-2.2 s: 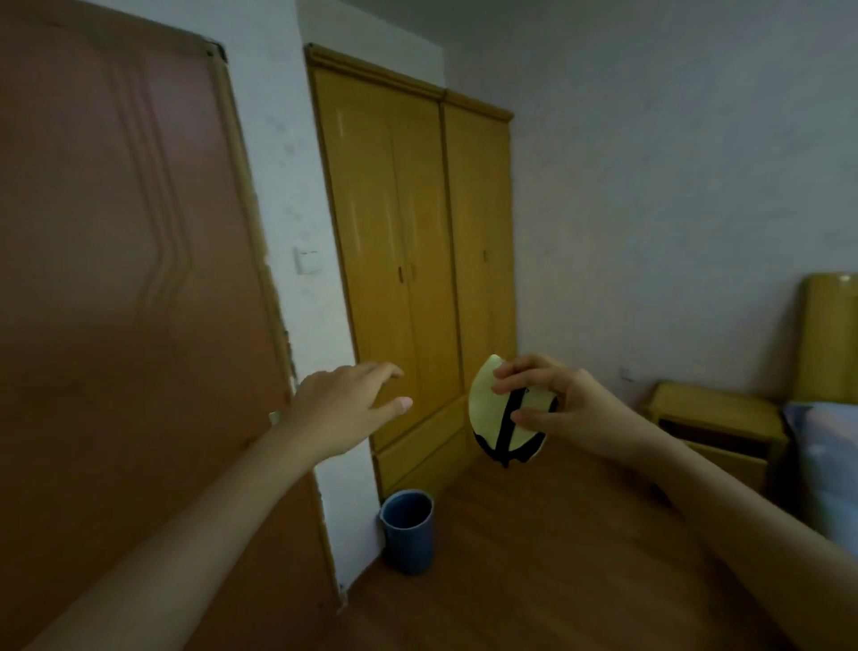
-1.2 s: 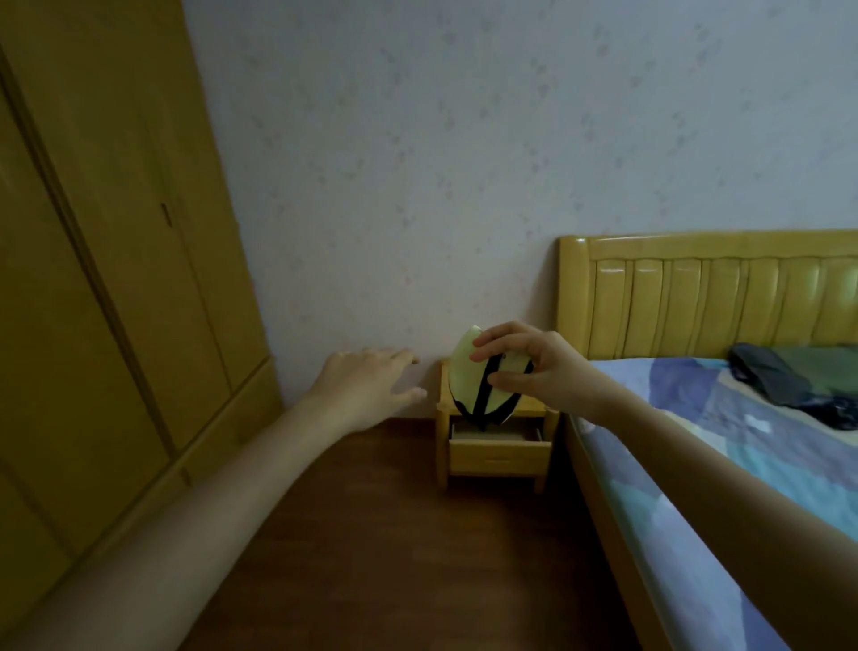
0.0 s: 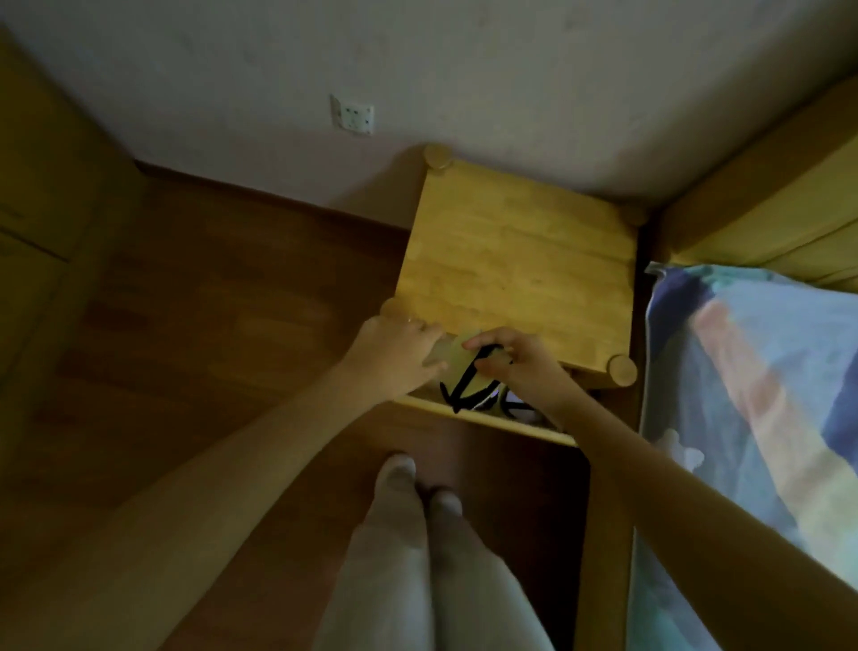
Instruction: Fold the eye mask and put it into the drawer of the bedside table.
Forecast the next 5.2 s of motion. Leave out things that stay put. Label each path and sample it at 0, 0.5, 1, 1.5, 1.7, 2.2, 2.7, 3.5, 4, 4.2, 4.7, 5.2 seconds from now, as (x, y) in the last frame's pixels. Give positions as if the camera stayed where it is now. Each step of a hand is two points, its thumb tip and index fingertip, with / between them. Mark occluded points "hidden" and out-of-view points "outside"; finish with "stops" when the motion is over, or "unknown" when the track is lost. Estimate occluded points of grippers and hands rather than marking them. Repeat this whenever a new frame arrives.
pale green eye mask with black strap: (469, 373) (442, 357) (442, 362) (492, 365) hidden hidden hidden hidden hidden hidden hidden hidden
left hand: (452, 354)/(446, 325) (434, 344)/(435, 330) (437, 353)/(438, 336) (525, 211)/(528, 166) outside unknown
right hand: (481, 361)/(466, 347) (440, 374)/(433, 364) (428, 379)/(425, 371) (572, 244)/(567, 216) outside unknown

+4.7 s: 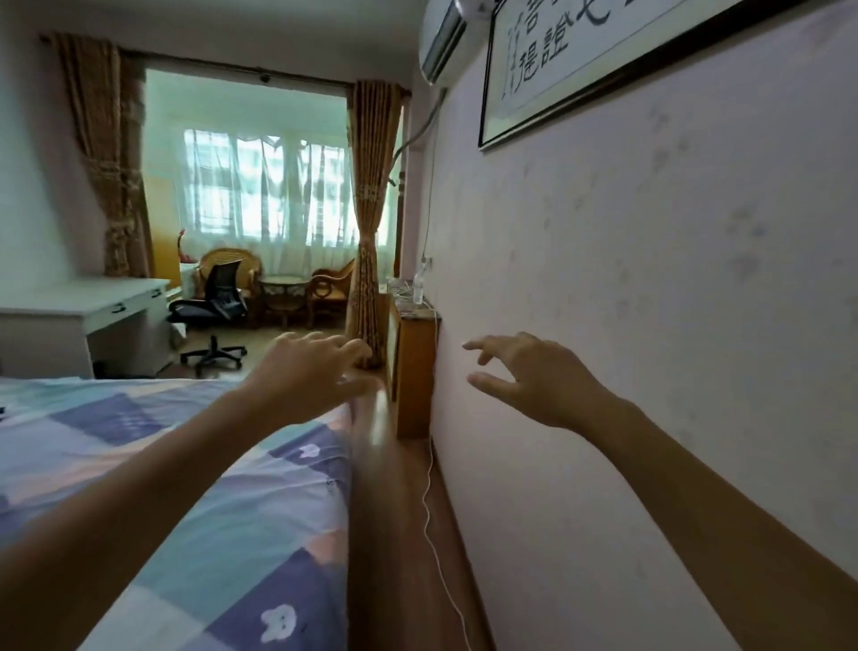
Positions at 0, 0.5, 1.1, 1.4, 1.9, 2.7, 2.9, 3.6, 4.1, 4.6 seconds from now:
left hand: (383, 381)/(378, 345) (440, 318)/(430, 304) (384, 281)/(377, 275) (389, 270)/(384, 265) (322, 256)/(317, 249) (262, 253)/(250, 247) (257, 252)/(247, 248) (195, 277)/(180, 272) (99, 284)/(83, 281) (21, 348)/(1, 353)
right hand: (466, 372)/(460, 339) (473, 306)/(464, 297) (418, 275)/(412, 272) (413, 263)/(407, 260) (345, 247)/(338, 243) (275, 251)/(265, 245) (267, 251)/(257, 247) (197, 269)/(186, 267) (103, 278)/(90, 277) (25, 337)/(16, 344)

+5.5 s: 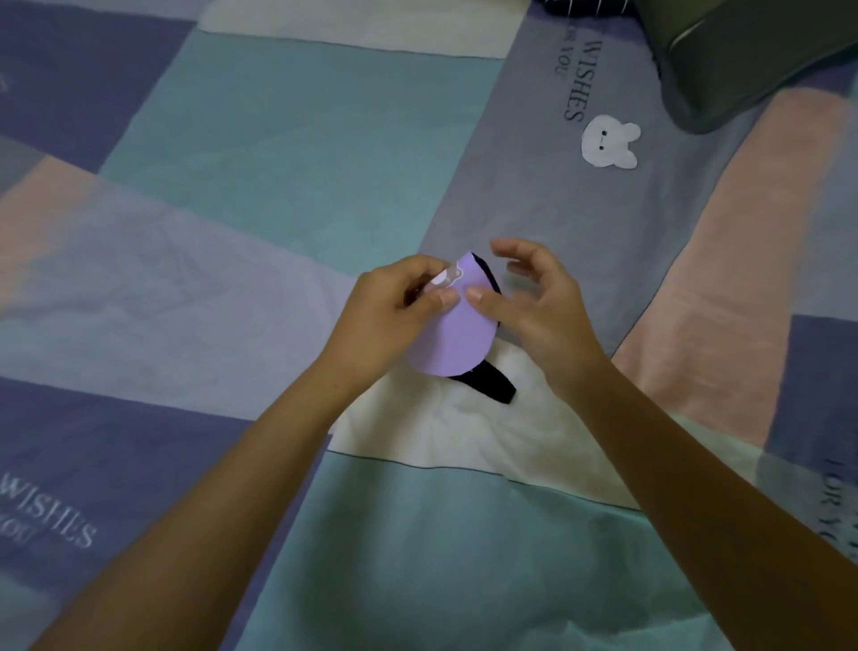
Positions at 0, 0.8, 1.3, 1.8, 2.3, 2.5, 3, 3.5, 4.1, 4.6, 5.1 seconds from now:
purple cartoon eye mask with black strap: (453, 326) (406, 283) (393, 276) (432, 324) (463, 363) (469, 370) (481, 385) (500, 390) (516, 390) (482, 364) (500, 365)
left hand: (455, 290)/(459, 285) (417, 284)/(401, 265) (396, 276)/(379, 258) (435, 323)/(422, 298) (468, 371)/(471, 333) (473, 390)/(489, 361) (486, 395)/(503, 385) (493, 357)/(516, 363) (509, 338)/(530, 352) (487, 336)/(490, 326) (466, 295)/(489, 300)
right hand: (475, 290)/(491, 256) (498, 365)/(494, 402) (533, 347)/(499, 382) (517, 350)/(529, 307) (471, 404)/(497, 320) (467, 406)/(491, 322) (469, 421)/(496, 309) (486, 435)/(474, 408) (486, 403)/(495, 357) (514, 389)/(553, 307) (483, 384)/(483, 327)

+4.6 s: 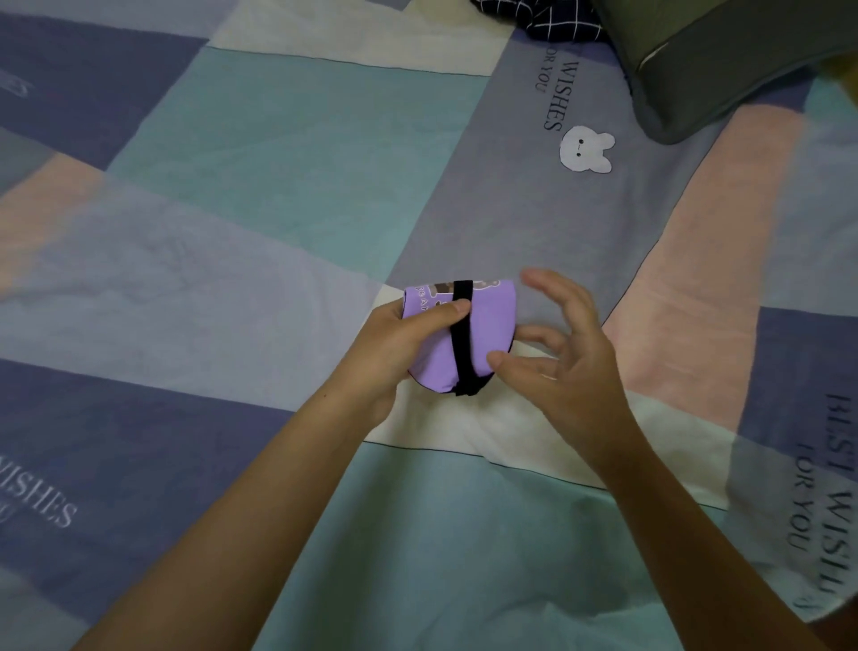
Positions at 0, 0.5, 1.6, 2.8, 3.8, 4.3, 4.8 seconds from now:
left hand: (464, 307)/(468, 301) (443, 264)/(468, 276) unknown
right hand: (488, 354)/(523, 274) (459, 348)/(460, 295) unknown

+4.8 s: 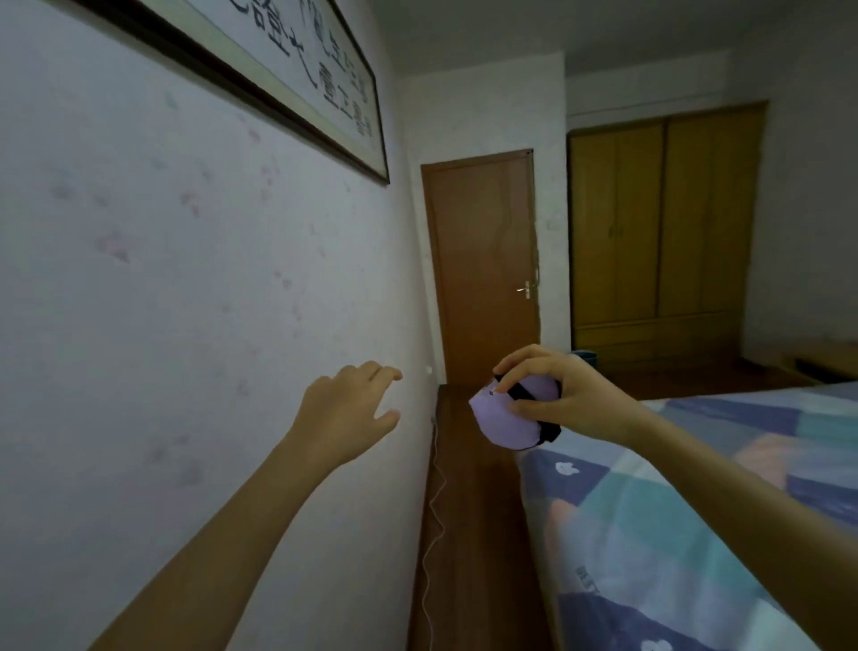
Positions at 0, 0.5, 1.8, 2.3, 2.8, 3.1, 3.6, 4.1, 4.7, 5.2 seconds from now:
purple cartoon eye mask with black strap: (513, 412) (513, 341) (501, 272) (511, 262) (583, 265) (622, 261) (698, 267) (772, 294) (798, 348) (807, 376)
left hand: (402, 402)/(400, 362) (461, 344)/(463, 321) (484, 273)/(485, 265) (499, 262)/(501, 256) (574, 266)/(580, 259) (616, 262)/(623, 256) (692, 265)/(702, 260) (764, 293)/(774, 292) (804, 346)/(814, 347) (807, 375)/(813, 378)
right hand: (512, 407)/(496, 391) (512, 337)/(502, 328) (501, 271)/(498, 267) (511, 261)/(509, 258) (584, 264)/(584, 261) (623, 260)/(623, 257) (699, 267)/(699, 264) (775, 294)/(776, 292) (799, 349)/(800, 345) (803, 374)/(805, 373)

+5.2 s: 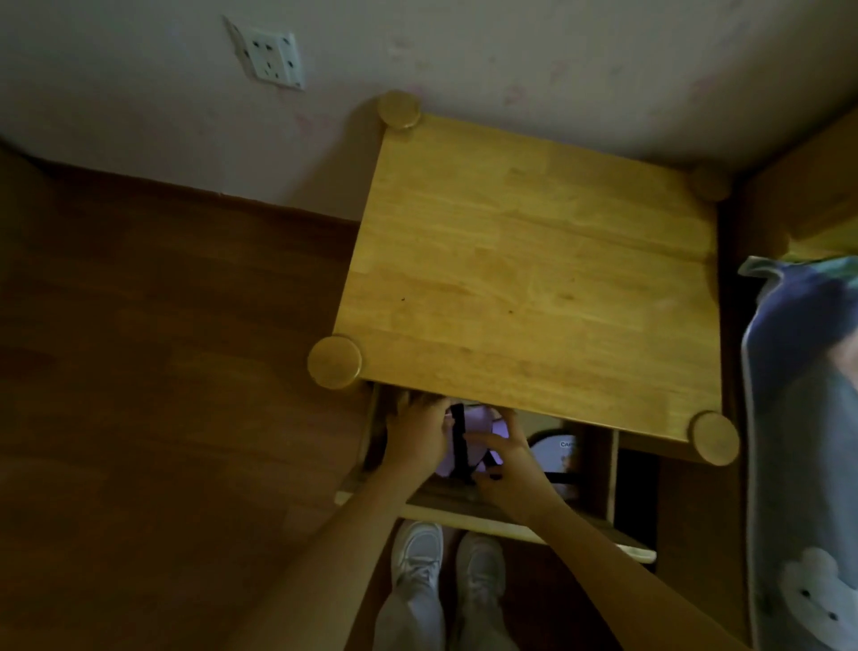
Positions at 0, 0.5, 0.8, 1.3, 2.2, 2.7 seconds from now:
purple cartoon eye mask with black strap: (468, 436) (474, 443) (480, 453) (484, 455) hidden hidden
wooden bedside table drawer: (489, 525) (489, 525) (489, 525) (489, 525) (493, 468) (505, 409)
left hand: (448, 412)/(456, 395) (473, 421)/(458, 381) (467, 434)/(469, 397) (482, 433)/(479, 395) (479, 488)/(506, 388) (483, 401)/(501, 385)
right hand: (479, 470)/(458, 435) (473, 417)/(476, 407) (475, 424)/(478, 418) (496, 448)/(482, 435) (518, 502)/(544, 407) (544, 401)/(550, 394)

